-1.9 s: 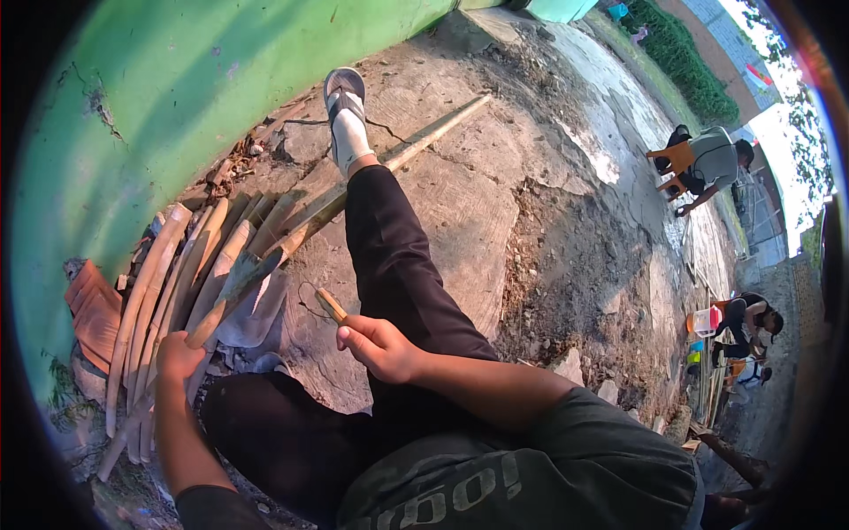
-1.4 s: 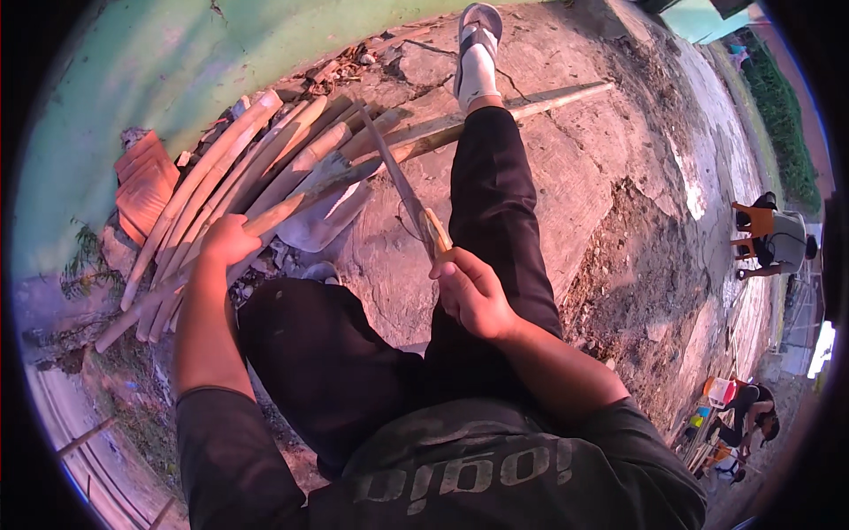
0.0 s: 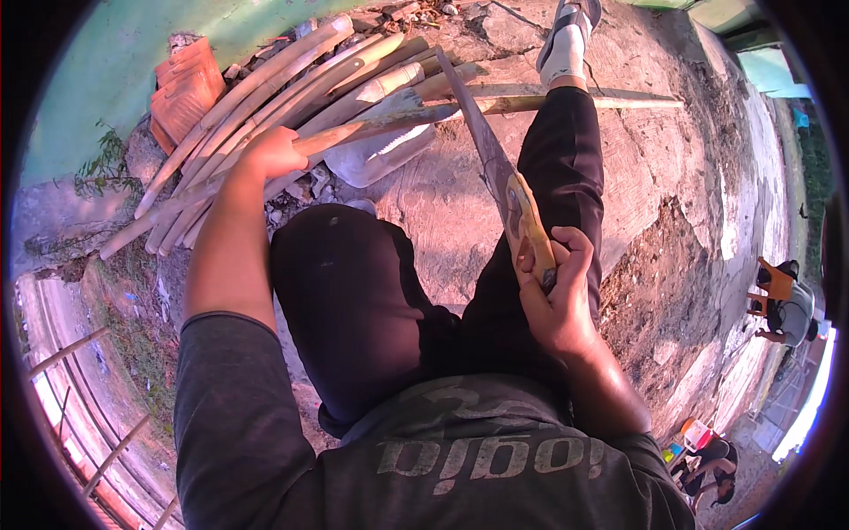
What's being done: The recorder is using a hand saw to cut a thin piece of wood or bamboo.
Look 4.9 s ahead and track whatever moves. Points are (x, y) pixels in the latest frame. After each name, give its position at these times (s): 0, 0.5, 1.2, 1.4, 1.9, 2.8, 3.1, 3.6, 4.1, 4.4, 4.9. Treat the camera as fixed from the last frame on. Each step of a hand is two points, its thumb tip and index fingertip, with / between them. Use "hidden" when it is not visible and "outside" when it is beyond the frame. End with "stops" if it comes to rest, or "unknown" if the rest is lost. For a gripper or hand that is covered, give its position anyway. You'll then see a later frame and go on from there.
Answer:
hand saw with yellow handle: (499, 172) (506, 177) (488, 166) (498, 191) (506, 183) (479, 131) (485, 131) (487, 107) (500, 162) (499, 174) (505, 185)
left hand: (307, 165)/(293, 135) (310, 164)/(293, 133) (307, 165)/(294, 138) (305, 160)/(292, 131) (303, 163)/(290, 140) (308, 167)/(294, 138) (303, 162)/(295, 138) (313, 158)/(303, 149) (312, 173)/(302, 163) stops
right hand: (523, 272)/(552, 229) (547, 254)/(544, 250) (539, 220)/(518, 252) (545, 264)/(525, 295) (561, 251)/(545, 283) (517, 179)/(505, 215) (535, 178)/(521, 208) (538, 152)/(523, 186) (556, 225)/(537, 257) (559, 244)/(537, 274) (573, 255)/(549, 289)

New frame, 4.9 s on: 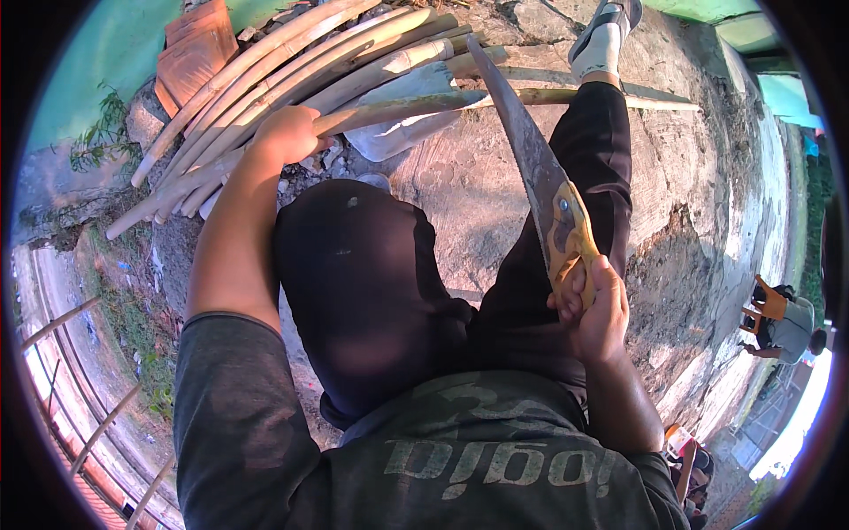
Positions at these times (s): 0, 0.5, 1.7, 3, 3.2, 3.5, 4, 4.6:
hand saw with yellow handle: (544, 172) (537, 195) (527, 148) (530, 179) (527, 151) (531, 161) (538, 192) (524, 133)
right hand: (606, 251)/(579, 284) (596, 277)/(572, 312) (584, 207)/(566, 245) (576, 257)/(553, 292) (582, 211)/(560, 248) (590, 232)/(569, 269) (593, 264)/(571, 299) (568, 193)/(553, 229)

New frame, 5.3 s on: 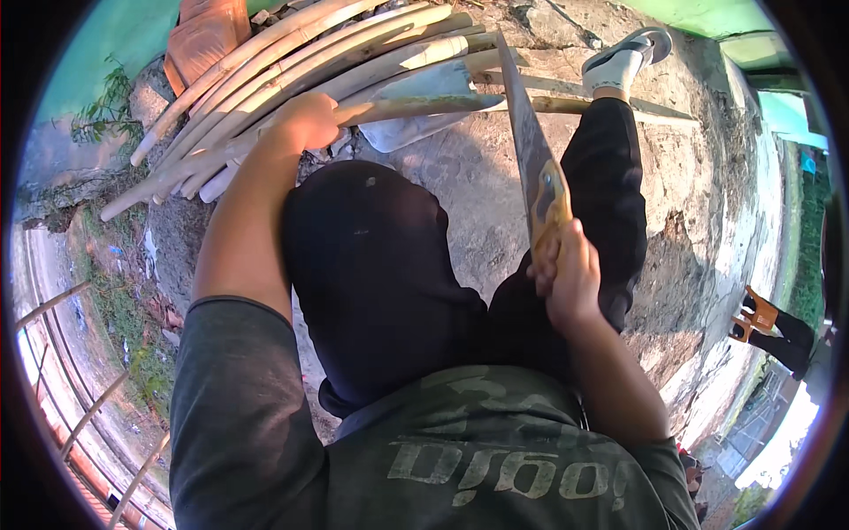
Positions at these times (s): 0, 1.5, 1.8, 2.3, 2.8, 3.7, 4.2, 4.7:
hand saw with yellow handle: (533, 152) (581, 86) (557, 137) (550, 141) (547, 142) (551, 154) (558, 156) (563, 158)
long bamboo pole: (428, 105) (427, 90) (424, 91) (417, 88) stops
left hand: (327, 132)/(328, 117) (333, 129)/(322, 115) (334, 126)/(323, 110) (332, 119)/(311, 104) (329, 120)/(313, 98) (320, 115)/(314, 94) (317, 115)/(313, 101) (317, 111)/(313, 89)
right hand: (577, 210)/(556, 250) (635, 164)/(605, 194) (614, 215)/(587, 244) (602, 213)/(580, 246) (599, 212)/(578, 247) (610, 226)/(585, 261) (634, 222)/(605, 261) (635, 218)/(610, 258)

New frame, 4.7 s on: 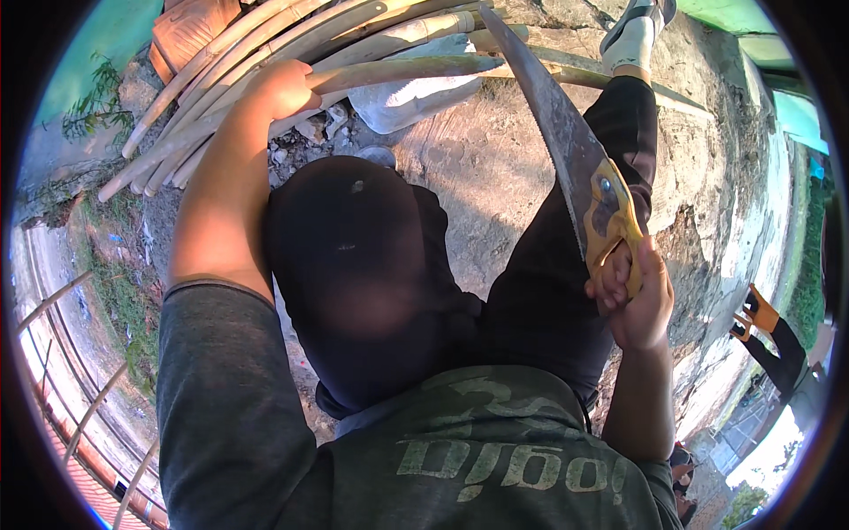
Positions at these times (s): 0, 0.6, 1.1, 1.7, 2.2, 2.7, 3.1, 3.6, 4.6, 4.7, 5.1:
hand saw with yellow handle: (577, 155) (576, 138) (535, 92) (539, 116) (542, 130) (547, 148) (541, 116) (543, 137) (530, 143) (534, 77) (582, 108)
right hand: (652, 229)/(621, 269) (654, 203)/(624, 246) (594, 148)/(574, 190) (590, 178)/(570, 220) (585, 193)/(562, 230) (589, 217)/(567, 251) (586, 179)/(567, 218) (586, 202)/(564, 240) (563, 212)/(543, 249) (574, 141)/(555, 179) (629, 198)/(607, 204)

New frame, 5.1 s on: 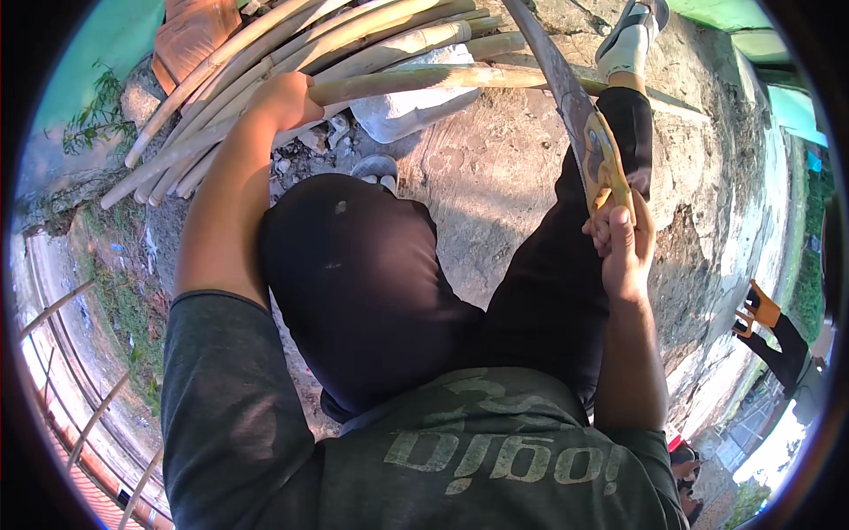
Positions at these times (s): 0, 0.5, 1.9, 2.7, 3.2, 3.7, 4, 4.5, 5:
hand saw with yellow handle: (577, 113) (625, 151) (568, 158) (570, 169) (568, 167) (564, 167) (519, 95) (515, 86) (553, 130)
left hand: (312, 107)/(307, 93) (323, 94)/(317, 75) (330, 108)/(310, 100) (321, 108)/(311, 94) (322, 106)/(311, 98) (312, 105)/(309, 98) (318, 107)/(317, 99) (319, 109)/(319, 99) (314, 106)/(311, 96)
right hand: (624, 199)/(604, 205) (645, 267)/(632, 241) (627, 261)/(602, 260) (637, 278)/(608, 274) (633, 261)/(608, 279) (620, 236)/(603, 269) (561, 150)/(552, 183) (556, 141)/(543, 173) (613, 210)/(589, 240)

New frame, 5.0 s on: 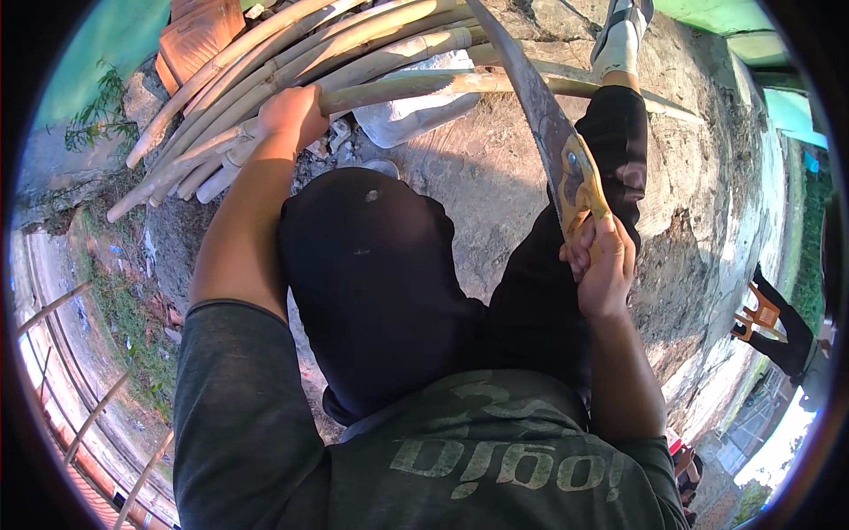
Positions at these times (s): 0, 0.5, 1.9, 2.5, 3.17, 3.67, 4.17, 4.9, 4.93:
hand saw with yellow handle: (553, 132) (547, 144) (541, 155) (536, 115) (557, 153) (558, 159) (546, 142) (515, 84) (518, 92)
right hand: (613, 211)/(590, 241) (601, 221)/(582, 254) (594, 218)/(573, 250) (581, 179)/(565, 214) (625, 226)/(603, 256) (623, 235)/(600, 268) (602, 206)/(584, 244) (556, 149)/(545, 180) (556, 146)/(544, 177)

